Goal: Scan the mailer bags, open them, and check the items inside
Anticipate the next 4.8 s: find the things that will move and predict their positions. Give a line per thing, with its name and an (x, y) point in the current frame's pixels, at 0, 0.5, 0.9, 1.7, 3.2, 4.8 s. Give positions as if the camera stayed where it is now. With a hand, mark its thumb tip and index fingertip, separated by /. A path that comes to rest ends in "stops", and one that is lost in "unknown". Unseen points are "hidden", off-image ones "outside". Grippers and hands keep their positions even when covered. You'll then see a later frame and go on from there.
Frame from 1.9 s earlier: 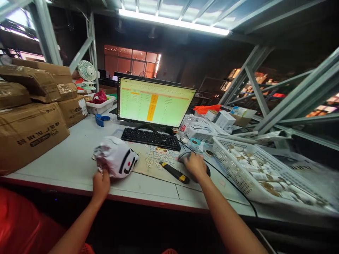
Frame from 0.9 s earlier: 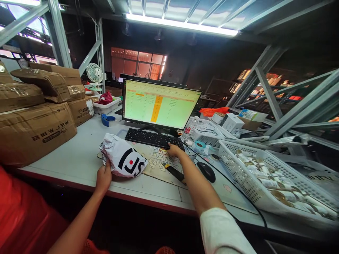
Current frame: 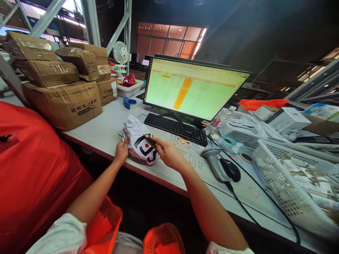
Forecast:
white plastic mailer bag: (139, 141) (153, 148) (157, 149) (138, 139) (190, 155) (260, 182)
black and yellow utility knife: (152, 143) (188, 165) (189, 166) (192, 169) stops
clear oval zip case with pale blue lid: hidden hidden hidden hidden (185, 177) (197, 186)
left hand: (127, 137)/(130, 144) (139, 141)/(138, 132) (156, 147)/(154, 148) (160, 150)/(154, 155) (169, 186)/(183, 184) (175, 199)/(169, 164)
right hand: (157, 144)/(148, 138) (191, 168)/(189, 160) (170, 145)/(166, 138) (150, 135)/(148, 136) unknown

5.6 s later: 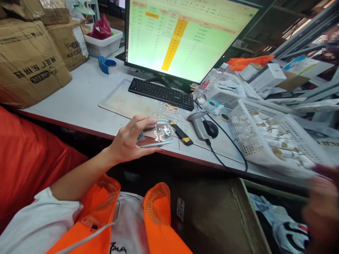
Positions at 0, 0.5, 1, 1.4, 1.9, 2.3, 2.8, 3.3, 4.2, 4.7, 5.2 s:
clear oval zip case with pale blue lid: (155, 133) (150, 135) (153, 133) (153, 134) (154, 135) (151, 136) (151, 138) (151, 138) (150, 138) (154, 135) (146, 136)
left hand: (160, 149)/(158, 121) (156, 152)/(150, 129) (154, 145)/(146, 139) (155, 146)/(152, 135) (157, 153)/(153, 151) (157, 152)/(156, 131) (156, 151)/(154, 127) (152, 152)/(151, 123) (97, 123)/(132, 114) (144, 154)/(136, 127) (135, 142)/(142, 131)

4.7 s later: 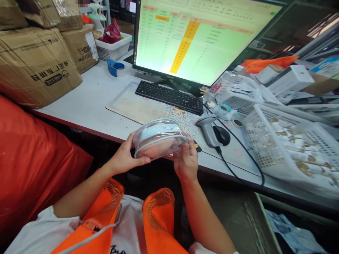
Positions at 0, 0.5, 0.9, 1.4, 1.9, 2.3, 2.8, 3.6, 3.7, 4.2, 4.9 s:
clear oval zip case with pale blue lid: (160, 140) (151, 141) (153, 141) (156, 158) (161, 185) (150, 130) (134, 120) (141, 102) (140, 100) (141, 105) (141, 105)
beige bra pads with paper insert: hidden hidden hidden hidden hidden hidden hidden (165, 99) (178, 89) (169, 100) (161, 103)
left hand: (149, 160)/(141, 131) (139, 146)/(148, 136) (135, 147)/(150, 137) unknown
right hand: (186, 142)/(180, 131) (169, 142)/(167, 141) (169, 147)/(169, 155) unknown

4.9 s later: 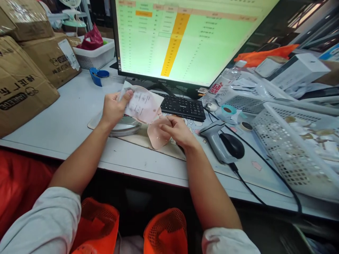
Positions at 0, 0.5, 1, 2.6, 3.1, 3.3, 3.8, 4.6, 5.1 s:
clear oval zip case with pale blue lid: (124, 126) (124, 126) (124, 126) (151, 126) (141, 112) (149, 118) (144, 105) (154, 113) (142, 120)
beige bra pads with paper insert: (151, 119) (149, 115) (153, 107) hidden hidden hidden hidden hidden hidden
left hand: (133, 91)/(121, 106) (121, 83)/(112, 101) (166, 132)/(159, 119) (148, 118)/(145, 116) (136, 105)/(136, 102) (143, 110)/(141, 108) (133, 98)/(133, 98) (147, 110)/(148, 107) (133, 121)/(140, 114)
right hand: (159, 128)/(157, 126) (158, 126)/(158, 124) (161, 114)/(153, 110) unknown

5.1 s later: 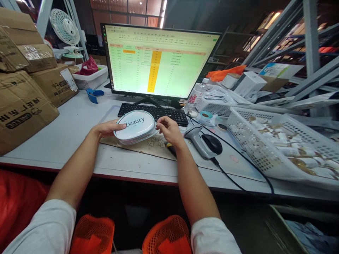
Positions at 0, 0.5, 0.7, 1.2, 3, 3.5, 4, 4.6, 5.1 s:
clear oval zip case with pale blue lid: (135, 127) (132, 133) (135, 150) (142, 128) hidden hidden hidden hidden hidden
left hand: (127, 128)/(133, 123) (132, 126)/(134, 122) (136, 143)/(145, 129) (133, 119)/(136, 122) (140, 131)/(139, 130) (132, 123)/(133, 125) (138, 113)/(136, 109) (139, 118)/(136, 111) (139, 117)/(135, 111)
right hand: (156, 123)/(158, 125) (152, 126)/(153, 127) (149, 130)/(150, 131) (160, 120)/(159, 121) unknown

